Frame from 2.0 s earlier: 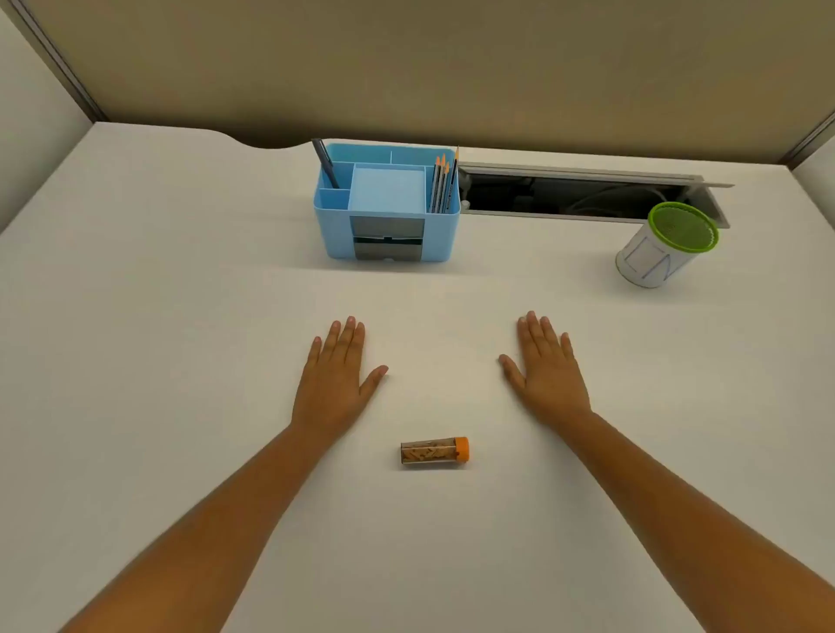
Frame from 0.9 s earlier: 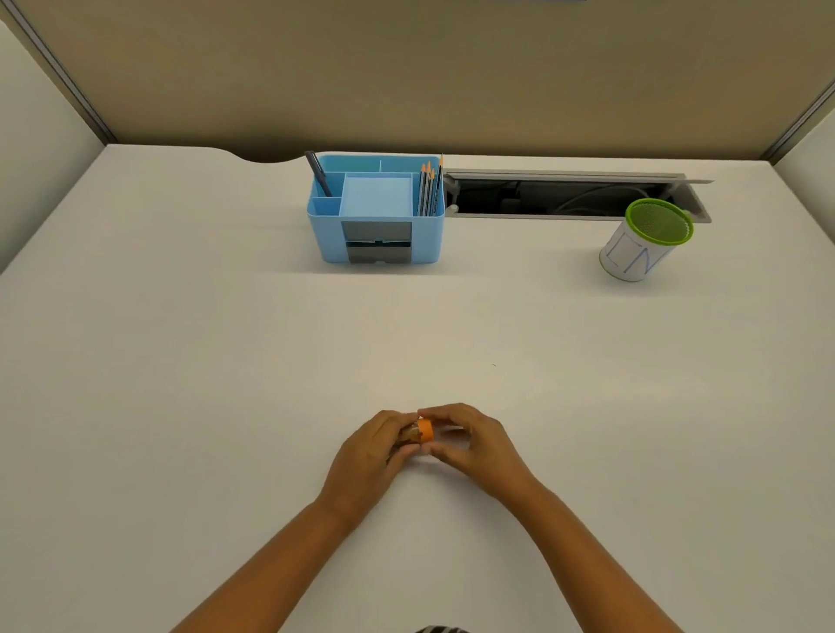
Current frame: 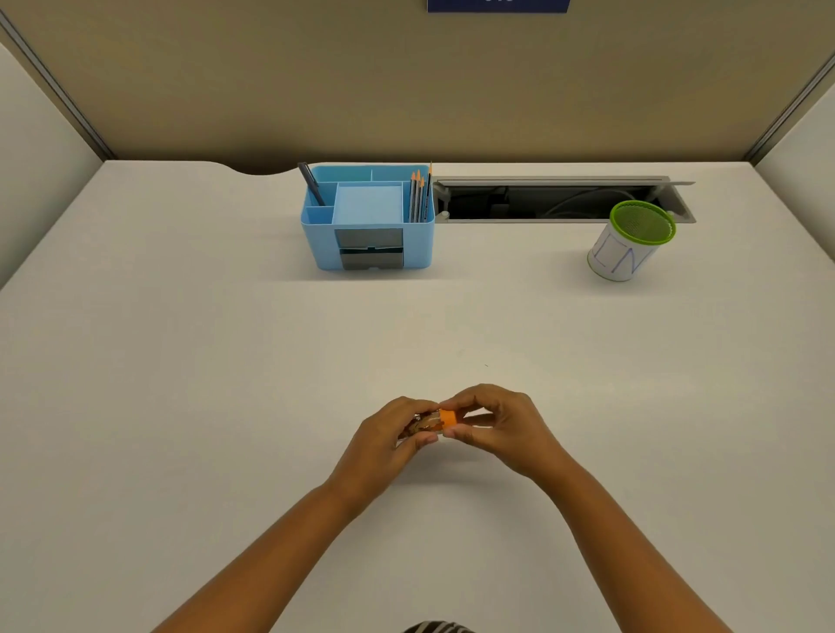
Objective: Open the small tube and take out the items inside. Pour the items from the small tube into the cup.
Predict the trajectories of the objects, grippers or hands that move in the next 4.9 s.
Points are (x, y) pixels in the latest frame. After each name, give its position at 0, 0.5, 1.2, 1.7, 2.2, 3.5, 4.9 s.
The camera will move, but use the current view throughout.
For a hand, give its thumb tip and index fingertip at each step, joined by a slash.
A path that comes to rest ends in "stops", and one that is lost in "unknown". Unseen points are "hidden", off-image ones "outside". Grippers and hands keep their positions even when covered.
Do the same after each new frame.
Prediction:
small clear tube: (424, 423) (408, 392) (405, 399) (442, 379) (524, 330) (668, 178) (584, 247)
orange tube cap: (447, 419) (475, 411) hidden hidden (493, 409) stops
bunch of brown pencil shavings: (425, 423) (412, 391) (408, 393) (446, 371) (523, 324) hidden hidden
left hand: (440, 431)/(440, 406) (410, 403)/(414, 373) (413, 408)/(410, 382) (448, 383)/(448, 356) (495, 354)/(499, 323) (488, 403)/(469, 373) (488, 413)/(476, 371)
right hand: (444, 431)/(440, 406) (471, 420)/(472, 400) (463, 416)/(461, 396) (470, 374)/(441, 376) (539, 335)/(516, 327) (665, 177)/(672, 158) (612, 242)/(618, 237)

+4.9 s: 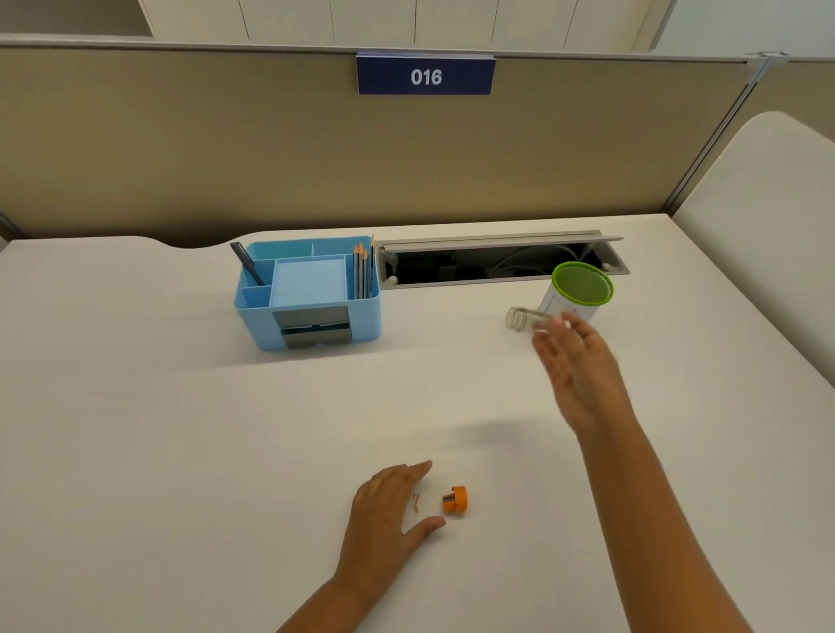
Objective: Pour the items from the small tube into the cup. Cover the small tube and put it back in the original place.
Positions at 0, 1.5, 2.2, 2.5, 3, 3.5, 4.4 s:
small clear tube: (530, 321) (413, 471) (409, 486) (415, 478) (407, 481) (409, 475) (364, 426)
orange tube cap: (457, 500) (455, 504) (450, 455) (447, 464) (441, 477) (443, 466) (400, 419)
left hand: (449, 514)/(433, 460) (429, 481)/(429, 463) (420, 495)/(418, 471) (426, 495)/(420, 458) (413, 491)/(417, 455) (421, 485)/(424, 456) (351, 455)/(318, 411)
right hand: (555, 319)/(560, 315) (446, 499)/(453, 464) (440, 469)/(439, 427) (436, 477)/(434, 430) (423, 502)/(433, 467) (427, 491)/(434, 451) (387, 430)/(392, 411)

